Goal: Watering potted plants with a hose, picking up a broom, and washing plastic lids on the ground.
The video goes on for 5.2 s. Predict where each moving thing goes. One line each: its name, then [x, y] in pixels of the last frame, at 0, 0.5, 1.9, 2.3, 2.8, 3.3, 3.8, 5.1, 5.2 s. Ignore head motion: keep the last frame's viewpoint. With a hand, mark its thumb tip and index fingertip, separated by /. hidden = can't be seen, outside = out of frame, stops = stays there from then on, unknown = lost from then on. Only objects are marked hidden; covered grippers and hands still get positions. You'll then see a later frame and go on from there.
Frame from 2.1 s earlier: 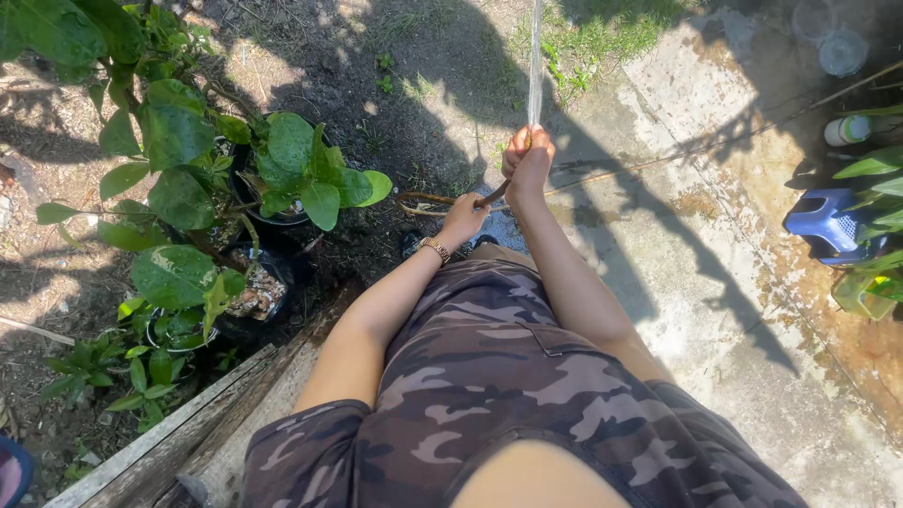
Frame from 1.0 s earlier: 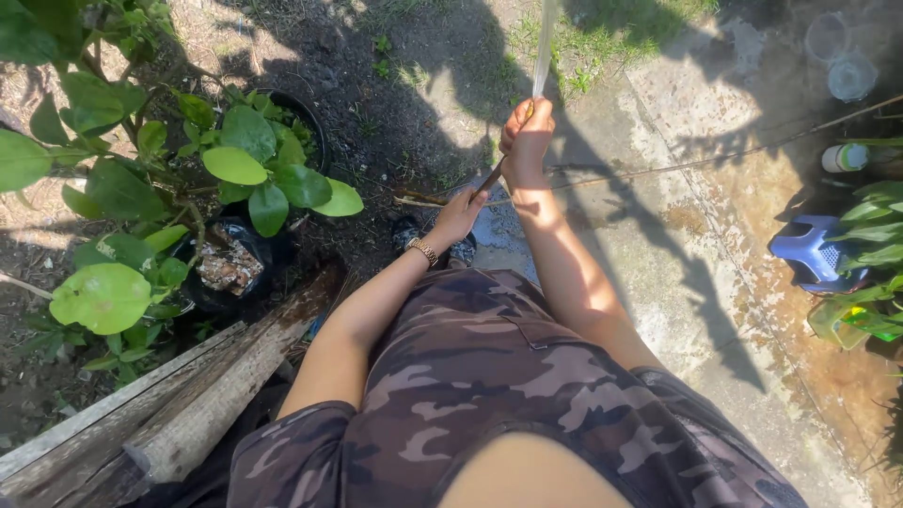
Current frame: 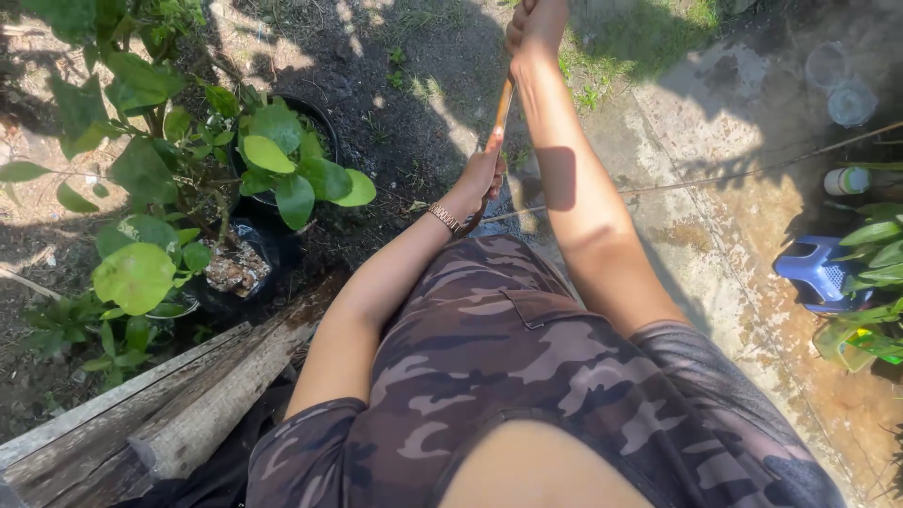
orange-brown garden hose: [504, 106] [505, 103] [511, 133] [510, 137] [504, 141] [492, 153] [492, 157] [489, 164] [490, 165]
left hand: [500, 133]/[494, 169] [498, 131]/[493, 171] [504, 158]/[489, 193] [501, 162]/[485, 194] [496, 163]/[483, 199] [485, 173]/[474, 206] [483, 177]/[467, 210] stops
right hand: outside/[542, 15] outside/[537, 9] [552, 41]/[545, 54] [548, 46]/[543, 59] [540, 49]/[536, 62] [529, 65]/[525, 74] [537, 68]/[524, 82] stops

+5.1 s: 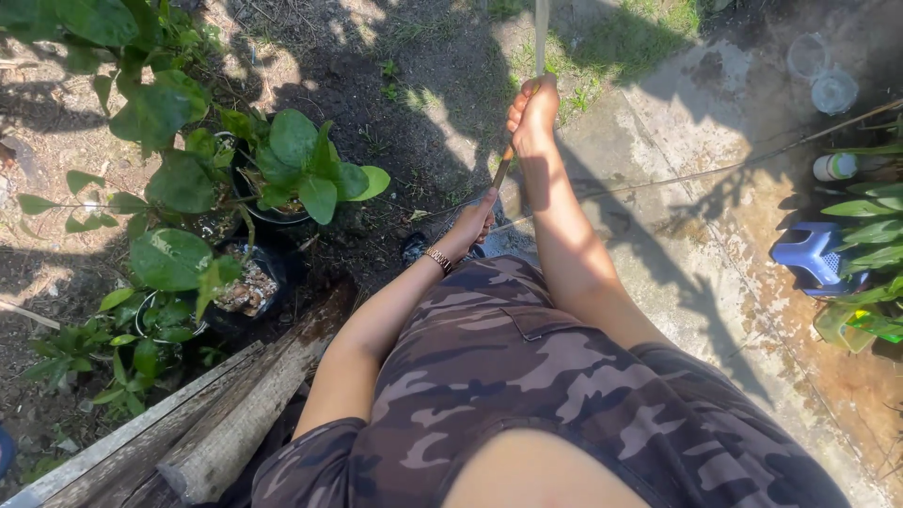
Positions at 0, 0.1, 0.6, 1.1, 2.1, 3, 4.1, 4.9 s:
orange-brown garden hose: [501, 169] [502, 170] [508, 172] [506, 173] [508, 171] [503, 172] [489, 158] [413, 161]
left hand: [494, 189]/[483, 221] [496, 189]/[484, 222] [500, 190]/[488, 223] [501, 191]/[487, 223] [501, 189]/[486, 221] [498, 191]/[488, 221] [479, 182]/[468, 213] [410, 172]/[411, 201]
right hand: [540, 80]/[531, 93] [542, 80]/[533, 95] [545, 82]/[537, 94] [546, 80]/[535, 94] [544, 78]/[533, 90] [536, 80]/[526, 93] [518, 73]/[513, 84] [434, 76]/[426, 90]

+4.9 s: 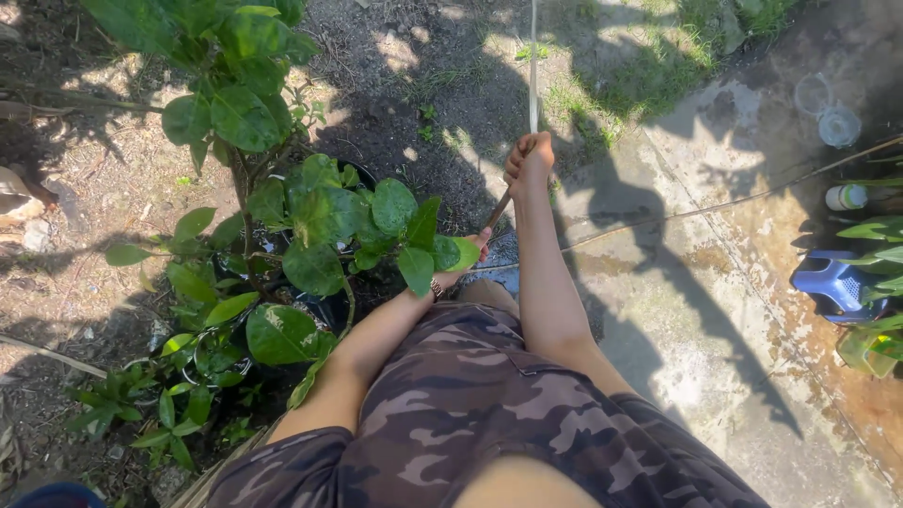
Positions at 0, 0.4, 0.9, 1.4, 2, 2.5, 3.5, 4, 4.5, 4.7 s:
orange-brown garden hose: [498, 210] [500, 218] [498, 228] [496, 237] [497, 237] [496, 239] [490, 256] [497, 252] [503, 240] [523, 224]
left hand: [489, 218]/[485, 244] [493, 228]/[493, 250] [489, 245]/[489, 266] [487, 252]/[486, 270] stops
right hand: [531, 136]/[524, 148] [530, 146]/[524, 155] [534, 153]/[526, 165] [534, 165]/[524, 176] [534, 166]/[523, 178] [535, 170]/[526, 182] [530, 176]/[521, 189] [536, 178]/[526, 189] [557, 164]/[547, 172] [584, 160]/[574, 169]

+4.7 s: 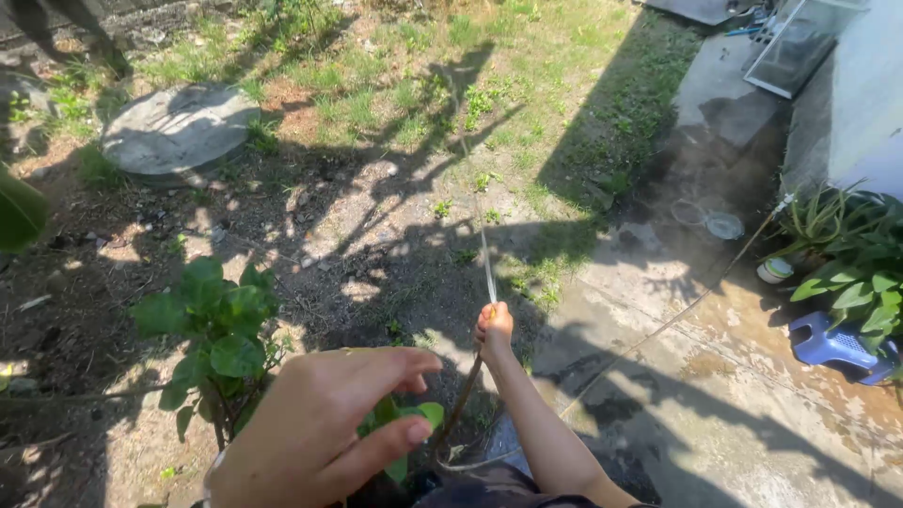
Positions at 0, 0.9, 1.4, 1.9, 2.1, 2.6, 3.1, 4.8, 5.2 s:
orange-brown garden hose: [470, 378] [479, 368] [462, 384] [477, 387] [481, 389] [484, 384] [490, 367] stops
left hand: [430, 424]/[443, 370] [472, 328]/[485, 341] [467, 338]/[484, 348] [483, 364]/[479, 372] [488, 362]/[487, 371] [481, 360]/[485, 373] [484, 351]/[486, 364] unknown
right hand: [494, 310]/[488, 319] [497, 312]/[491, 321] [489, 310]/[485, 323] [487, 328]/[484, 336] [494, 328]/[490, 337] [499, 324]/[493, 334] [504, 308]/[496, 317] stops

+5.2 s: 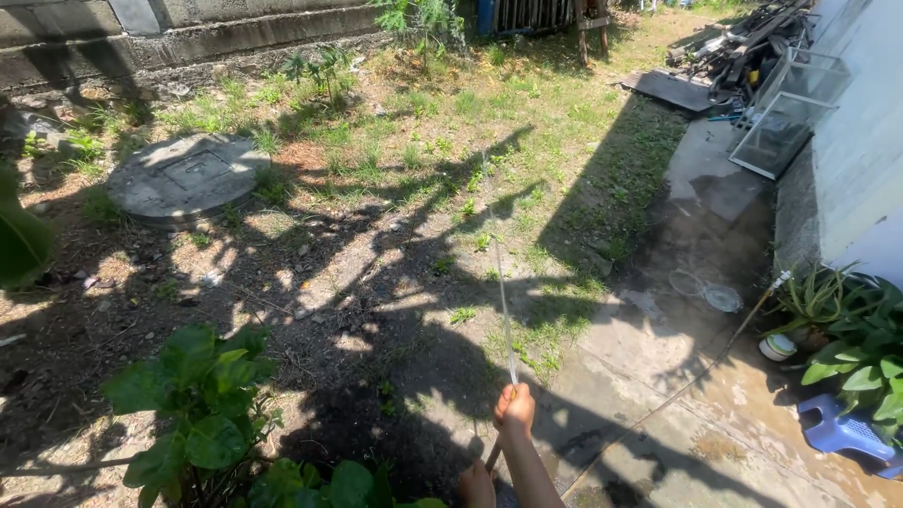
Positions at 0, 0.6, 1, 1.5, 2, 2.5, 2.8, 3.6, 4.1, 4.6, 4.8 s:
left hand: [478, 464]/[496, 472] [482, 448]/[496, 470] [492, 441]/[498, 462] [495, 446]/[497, 464] [495, 449]/[496, 466] [492, 449]/[494, 469] [491, 449]/[492, 470] [488, 452]/[492, 474] [488, 455]/[489, 475] stops
right hand: [515, 390]/[510, 399] [511, 395]/[505, 403] [515, 393]/[508, 401] [514, 394]/[507, 403] [513, 397]/[507, 406] [512, 398]/[505, 410] [509, 399]/[503, 410] [507, 404]/[502, 413] stops

